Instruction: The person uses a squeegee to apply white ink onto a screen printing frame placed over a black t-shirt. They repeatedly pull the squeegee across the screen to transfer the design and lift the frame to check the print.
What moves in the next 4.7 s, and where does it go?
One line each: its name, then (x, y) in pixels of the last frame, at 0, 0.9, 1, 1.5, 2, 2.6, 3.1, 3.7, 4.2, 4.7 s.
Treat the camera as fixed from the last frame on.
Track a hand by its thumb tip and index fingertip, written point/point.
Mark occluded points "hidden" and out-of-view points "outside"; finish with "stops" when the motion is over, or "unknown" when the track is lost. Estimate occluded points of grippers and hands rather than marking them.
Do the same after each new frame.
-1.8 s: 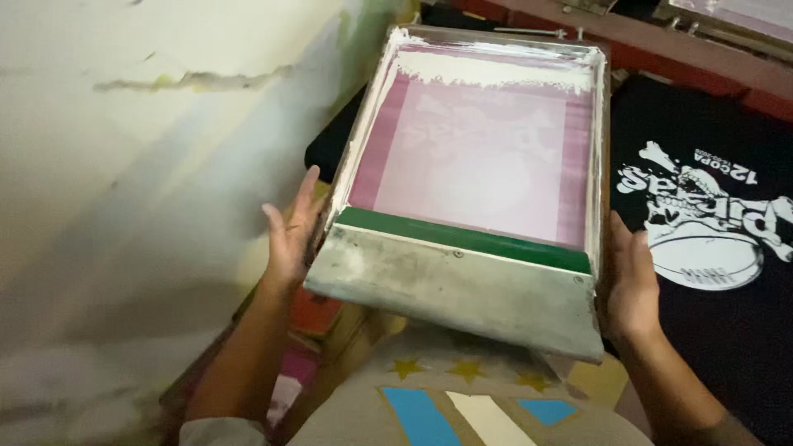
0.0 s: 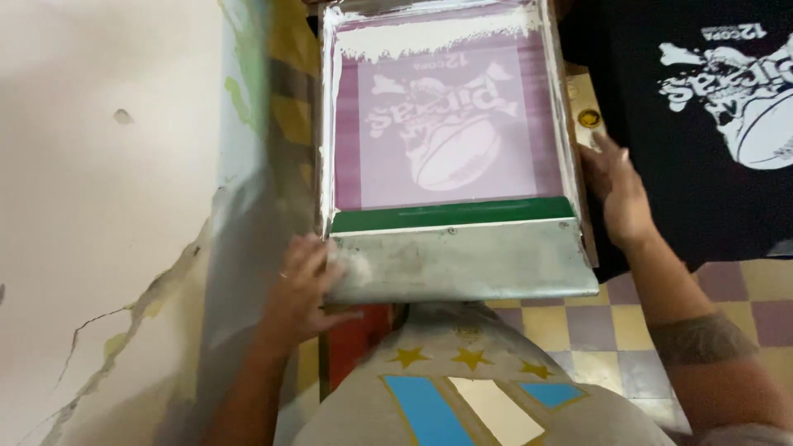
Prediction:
metal squeegee with green blade: (456, 254) (469, 205) (470, 214) (441, 228) (440, 169) outside (434, 11) (452, 15) stops
left hand: (353, 315)/(335, 253) (337, 223)/(340, 206) (329, 232)/(334, 210) (323, 233)/(331, 235) (322, 176)/(324, 173) (344, 11)/outside (346, 34)/(337, 26) (347, 36)/(343, 7) (345, 38)/(339, 11) (346, 43)/(344, 17)
right hand: (626, 153)/(595, 134) (623, 151)/(584, 124) (624, 159)/(588, 134) (545, 248)/(543, 223) (558, 171)/(559, 161) outside (513, 14)/(530, 6) outside (616, 109)/(587, 99) (605, 97)/(570, 97)

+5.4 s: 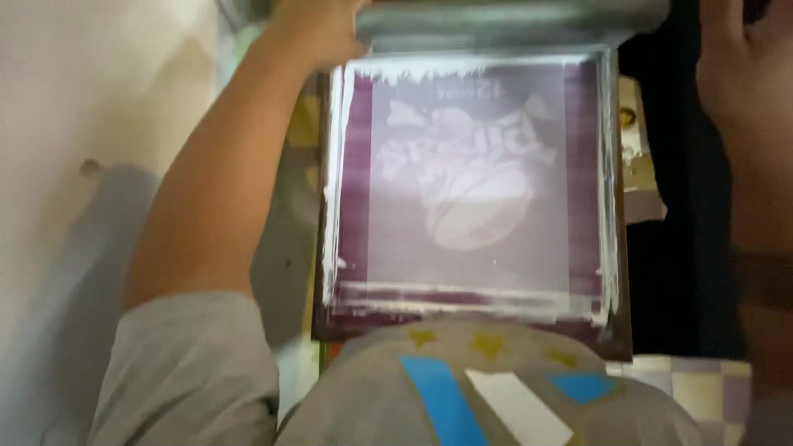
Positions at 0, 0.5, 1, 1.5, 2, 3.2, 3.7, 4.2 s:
metal squeegee with green blade: (502, 25) (483, 33) (479, 30) (481, 69) (483, 117) (476, 310) (474, 165) (468, 54)
left hand: (366, 50)/(374, 5) (373, 52)/(374, 3) (372, 49)/(357, 30) (348, 86)/(357, 72) (348, 133)/(354, 119) (334, 316)/(342, 312) (343, 183)/(358, 162) (343, 76)/(381, 42)
right hand: outside/(728, 27) (574, 50)/(606, 29) (575, 48)/(604, 20) (568, 90)/(581, 60) (574, 142)/(585, 110) (590, 348)/(587, 307) (578, 183)/(614, 160) (574, 85)/(572, 62)

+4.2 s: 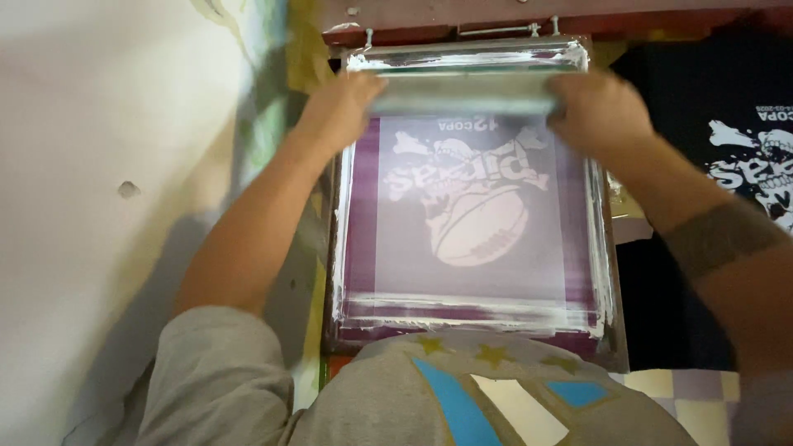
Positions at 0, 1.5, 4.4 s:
screen printing frame with purple mesh: (471, 198) (481, 197) (506, 197)
metal squeegee with green blade: (463, 93) (252, 196) (277, 187)
left hand: (353, 111)/(387, 82) (338, 302)/(318, 291) (307, 274)/(284, 259)
right hand: (557, 119)/(555, 100) (626, 308)/(634, 272) (672, 395)/(726, 317)

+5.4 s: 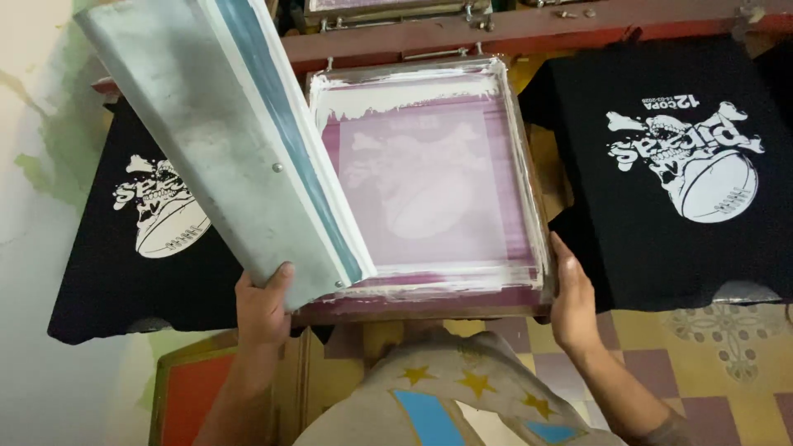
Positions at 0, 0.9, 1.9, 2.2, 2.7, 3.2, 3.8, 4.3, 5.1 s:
metal squeegee with green blade: (229, 142) (189, 120) (395, 50) (428, 55) (413, 51) (413, 82) (407, 119) stops
left hand: (287, 267)/(276, 261) (259, 239)/(251, 211) (306, 151)/(284, 151) (335, 87)/(322, 71) (335, 68)/(323, 58) (339, 97)/(328, 86) (315, 137)/(330, 130) (312, 123)/(331, 105) (311, 135)/(326, 124)
right hand: (574, 258)/(555, 234) (571, 200)/(557, 182) (574, 173)/(585, 136) (522, 50)/outside (490, 59)/(503, 38) (480, 91)/(492, 77) (482, 138)/(480, 114) (476, 120)/(482, 97) (478, 128)/(480, 107)

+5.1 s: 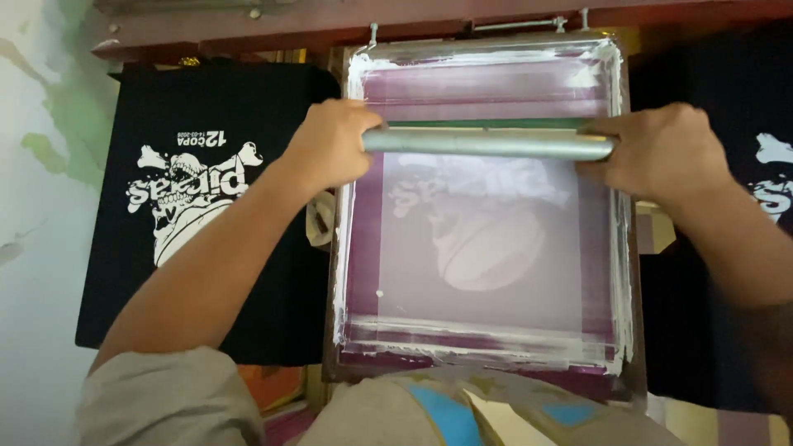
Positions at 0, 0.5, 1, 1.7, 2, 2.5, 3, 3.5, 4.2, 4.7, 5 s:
screen printing frame with purple mesh: (483, 208) (483, 208) (483, 208) (483, 208) (483, 208) (483, 208) (483, 208) (487, 221) (488, 226) (481, 227) (470, 219)
metal squeegee with green blade: (486, 140) (480, 227) (488, 344) (487, 208) (472, 104) (480, 216) (198, 207) (322, 221) (244, 226) (253, 230) (281, 236)
left hand: (359, 156)/(378, 142) (351, 237)/(371, 221) (340, 365)/(371, 323) (346, 223)/(359, 217) (362, 128)/(388, 89) (356, 220)/(357, 208) (315, 339)/(295, 308) (368, 324)/(337, 322) (345, 356)/(321, 350) (319, 335)/(308, 313) (342, 312)/(346, 291)
right hand: (583, 166)/(586, 130) (591, 262)/(593, 214) (594, 394)/(597, 341) (598, 229)/(619, 204) (570, 137)/(576, 100) (634, 235)/(626, 195) (727, 401)/(742, 364) (644, 367)/(664, 324) (640, 361)/(649, 320) (648, 356)/(639, 313) (630, 346)/(630, 312)

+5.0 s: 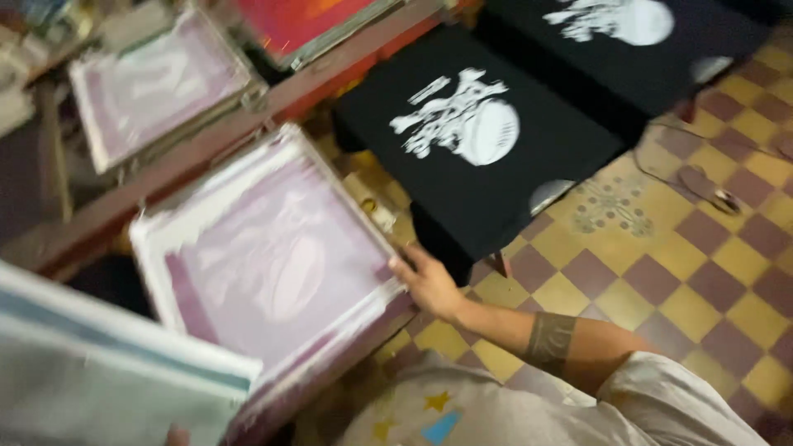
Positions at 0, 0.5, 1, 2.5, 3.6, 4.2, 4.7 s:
screen printing frame with purple mesh: (270, 263) (284, 268) (348, 205) (345, 217) (350, 232) stops
metal squeegee with green blade: (105, 365) (71, 383) (86, 292) (158, 313) (115, 205) (195, 149) (259, 127)
left hand: (208, 398)/(200, 378) (170, 435)/(164, 433) (215, 360)/(205, 350) (246, 359)/(236, 350) (123, 240)/(103, 225) (183, 200)/(158, 201) (194, 177)/(166, 202)
right hand: (393, 261)/(398, 245) (405, 273)/(417, 234) (470, 239)/(476, 199) (460, 235)/(438, 214) (449, 167)/(421, 174) (476, 169)/(460, 157) unknown

